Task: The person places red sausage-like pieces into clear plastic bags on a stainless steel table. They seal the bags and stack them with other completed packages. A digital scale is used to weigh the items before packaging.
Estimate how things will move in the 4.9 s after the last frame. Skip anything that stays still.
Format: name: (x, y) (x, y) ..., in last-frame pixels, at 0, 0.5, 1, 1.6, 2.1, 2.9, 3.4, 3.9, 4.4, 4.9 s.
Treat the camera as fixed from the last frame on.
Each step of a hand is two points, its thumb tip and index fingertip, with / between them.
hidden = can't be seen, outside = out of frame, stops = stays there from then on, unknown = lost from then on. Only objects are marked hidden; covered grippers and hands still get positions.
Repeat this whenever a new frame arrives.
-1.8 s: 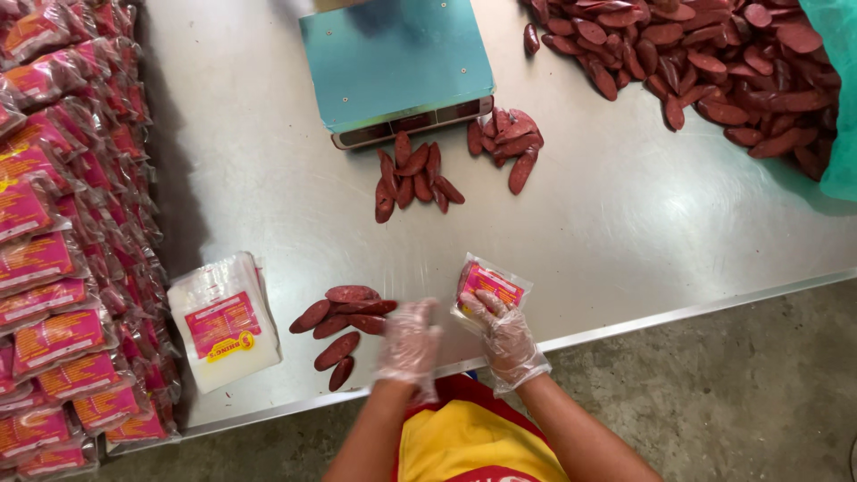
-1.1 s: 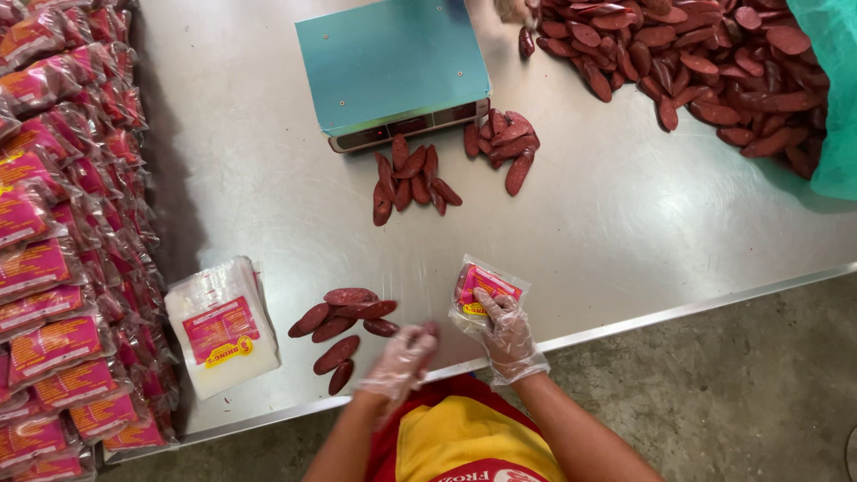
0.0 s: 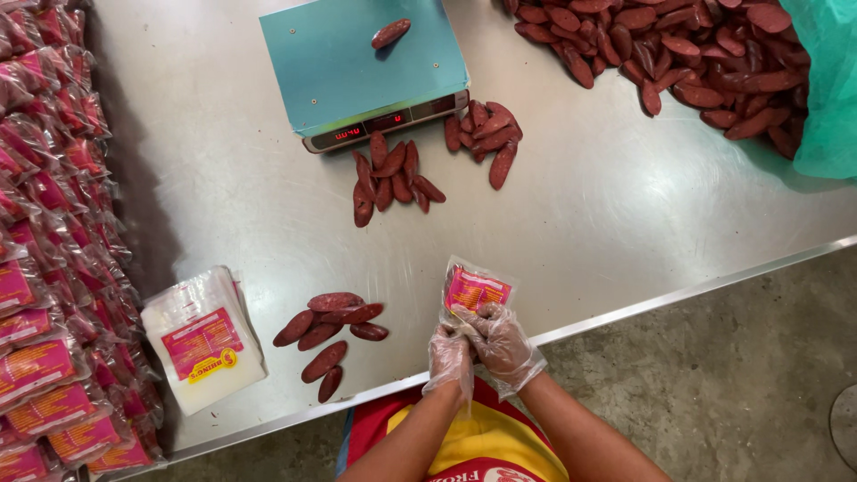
clear bag with pink and yellow label: (477, 293) (481, 281) (487, 278) (485, 288) (480, 291) (481, 286) (481, 291) (471, 292) (471, 288) (467, 297)
red sausage slice: (335, 301) (335, 301) (335, 301) (335, 301) (335, 301) (335, 301) (335, 301) (361, 305) (457, 335) (470, 321)
left hand: (468, 326)/(467, 318) (466, 302)/(468, 296) (467, 306)/(466, 279) (468, 324)/(468, 295) (377, 336)/(365, 331) (480, 334)/(471, 330) (416, 315)/(424, 307) (368, 318)/(352, 301) (459, 354)/(447, 341) (473, 337)/(463, 334)
right hand: (464, 332)/(457, 310) (470, 313)/(461, 297) (488, 319)/(475, 285) (485, 318)/(481, 279) (486, 330)/(495, 289) (488, 334)/(484, 299) (495, 329)/(494, 295) (488, 292)/(481, 287) (496, 302)/(485, 293) (468, 283)/(446, 275)

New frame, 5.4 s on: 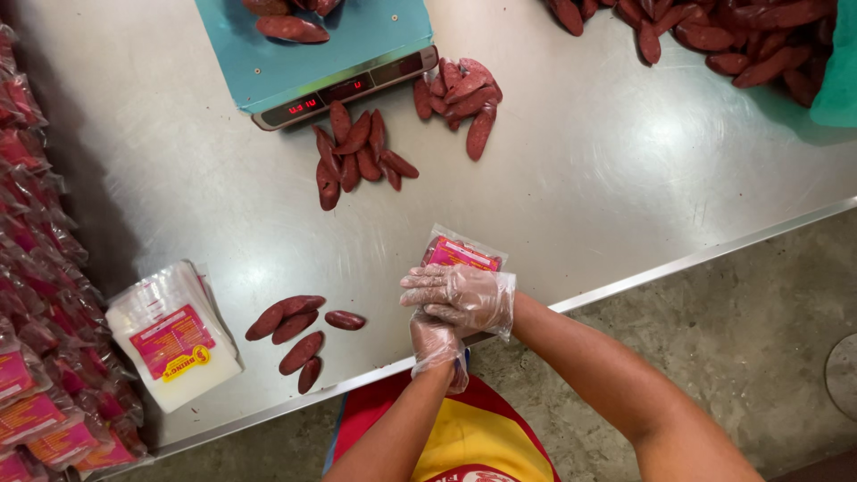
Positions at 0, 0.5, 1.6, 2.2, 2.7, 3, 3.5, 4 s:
short red sausage slice: (344, 320) (344, 320) (384, 320) hidden hidden hidden hidden hidden
short red sausage slice: (309, 375) (309, 375) (309, 375) (309, 375) (317, 371) (357, 357) hidden hidden
left hand: (435, 297)/(440, 282) (443, 291)/(445, 280) (379, 332)/(373, 319) (438, 303)/(446, 293) (333, 381)/(327, 360) (355, 354)/(348, 351) (442, 294)/(435, 291) (291, 332)/(271, 309)
right hand: (429, 316)/(409, 303) (434, 303)/(412, 292) (454, 304)/(457, 272) (463, 316)/(447, 290) (446, 301)/(446, 278) (439, 304)/(440, 279) (444, 309)/(433, 289) (456, 309)/(450, 275)

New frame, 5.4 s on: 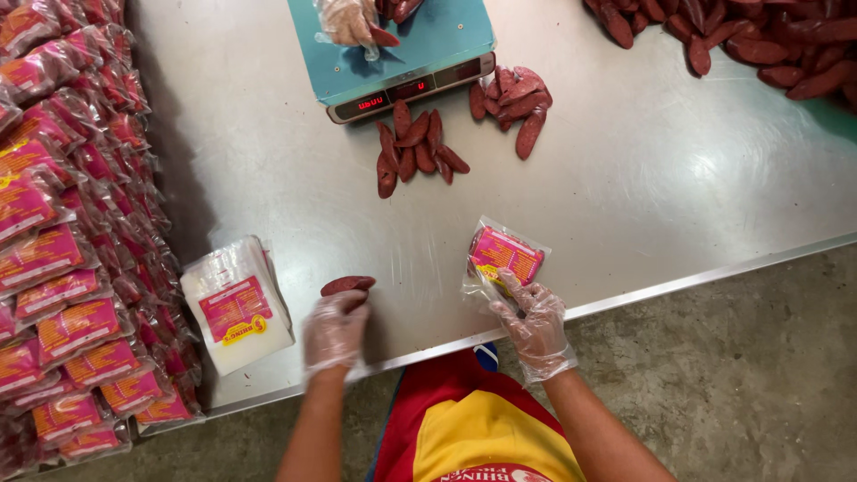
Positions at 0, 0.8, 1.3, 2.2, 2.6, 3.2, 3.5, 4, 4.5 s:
clear bag with pink and yellow label: (503, 258) (501, 257) (505, 260) (504, 256) (501, 256) (506, 252) (503, 255) (505, 254) (482, 279)
red sausage slice: (351, 303) (459, 315) hidden hidden hidden hidden hidden hidden hidden
red sausage slice: (348, 329) (348, 329) (348, 329) (486, 307) hidden hidden hidden hidden hidden
red sausage slice: (348, 284) (348, 284) (348, 284) (348, 284) (348, 284) (372, 281) (474, 309) hidden hidden
left hand: (373, 310)/(366, 299) (450, 324)/(450, 309) (449, 310)/(450, 307) (477, 313)/(487, 295) (504, 290)/(504, 293) (372, 290)/(376, 282) (467, 316)/(468, 302) (471, 271)/(469, 274) (459, 317)/(467, 295)
right hand: (492, 303)/(500, 273) (496, 299)/(490, 277) (498, 302)/(493, 278) (504, 305)/(497, 284) (505, 306)/(500, 286) (487, 284)/(489, 258) (481, 293)/(476, 268) (489, 297)/(479, 272) (518, 315)/(502, 277)

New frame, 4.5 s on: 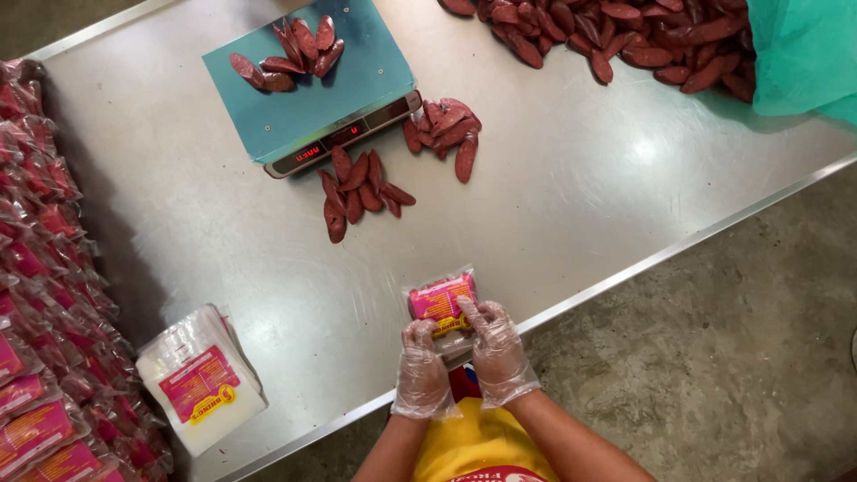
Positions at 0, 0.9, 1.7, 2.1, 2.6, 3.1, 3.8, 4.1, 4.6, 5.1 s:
clear bag with pink and yellow label: (443, 303) (460, 325) (458, 421) (417, 384) (402, 377) (415, 364) (411, 370) (386, 383) (289, 370) (89, 208)
left hand: (429, 344)/(432, 321) (466, 327)/(453, 326) (441, 386)/(457, 359) (389, 344)/(401, 337) (395, 386)/(394, 390) (391, 350)/(392, 343) (419, 380)/(402, 350) (393, 399)/(384, 364) (290, 380)/(293, 358) (112, 228)/(101, 203)
right hand: (483, 331)/(460, 298) (479, 307)/(465, 278) (434, 385)/(420, 382) (419, 372)/(413, 358) (427, 368)/(428, 364) (428, 332)/(427, 328) (424, 371)/(398, 334) (408, 376)/(405, 348) (340, 338)/(334, 337) (291, 338)/(285, 337)

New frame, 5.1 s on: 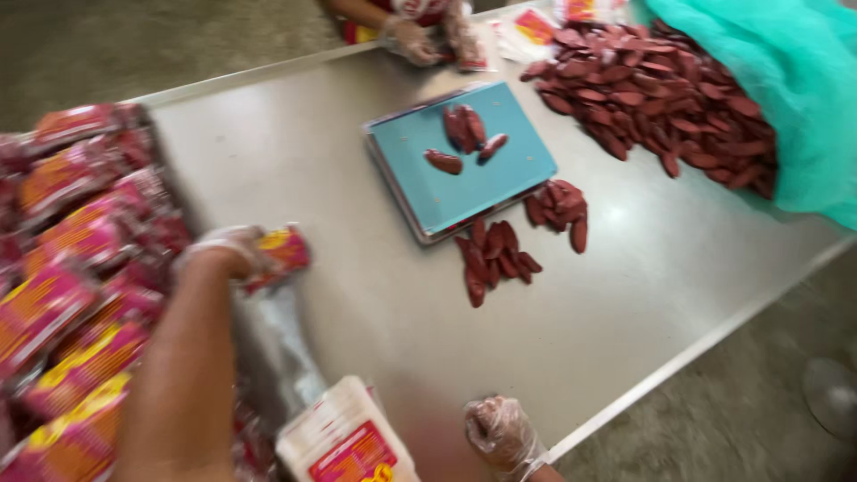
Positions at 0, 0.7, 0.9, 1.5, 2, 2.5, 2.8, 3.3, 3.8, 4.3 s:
clear bag with pink and yellow label: (277, 254) (298, 215) (299, 233) stops
clear bag with pink and yellow label: (348, 446) (348, 446) (348, 446) (348, 446) (348, 446) (371, 426) (388, 433) (402, 443) (361, 425) outside
clear bag with pink and yellow label: hidden hidden hidden hidden hidden hidden hidden outside (419, 479) outside
bunch of red sausage slices: (494, 260) (494, 260) (494, 260) (538, 265) (548, 397) (550, 408) (573, 403) stops
left hand: (285, 275)/(265, 245) (277, 226)/(270, 208) (368, 225)/(371, 222) (539, 259)/(524, 247) (528, 400)/(504, 372) (409, 471)/(404, 467) (423, 457)/(422, 459) (458, 469)/(449, 460) (363, 459)/(368, 448) outside
right hand: (472, 419)/(472, 419) (485, 416)/(484, 410) (509, 384)/(513, 370) (550, 269)/(548, 245) (563, 397)/(554, 365) (552, 391)/(542, 376) (510, 457)/(481, 407) (460, 436)/(434, 411) outside/(428, 447) outside

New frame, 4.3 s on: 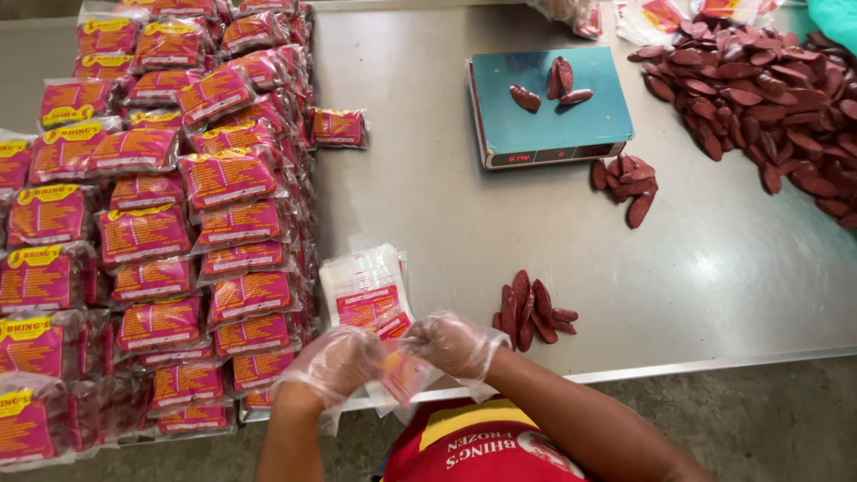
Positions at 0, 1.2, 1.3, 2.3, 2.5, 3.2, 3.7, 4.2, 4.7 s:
clear bag with pink and yellow label: (399, 371) (437, 333) (446, 308) (599, 281) (610, 302) (596, 316) (600, 317) (596, 317) (608, 317)
bunch of red sausage slices: (532, 311) (532, 311) (532, 311) (537, 320) (533, 329) (503, 321) stops
red sausage slice: hidden hidden hidden hidden hidden (580, 376) (568, 362) hidden hidden
left hand: (383, 365)/(380, 355) (424, 336)/(419, 327) (422, 323)/(417, 313) (528, 320)/(539, 302) (504, 343)/(532, 304) (576, 388)/(574, 372) (573, 378)/(567, 371) (584, 340)/(588, 345) (512, 328)/(500, 309)
right hand: (405, 351)/(401, 348) (434, 341)/(456, 342) (454, 321)/(462, 329) (610, 292)/(596, 278) (613, 310)/(604, 304) (590, 339)/(590, 323) (605, 345)/(594, 318) (599, 349)/(587, 330) (615, 337)/(609, 306)

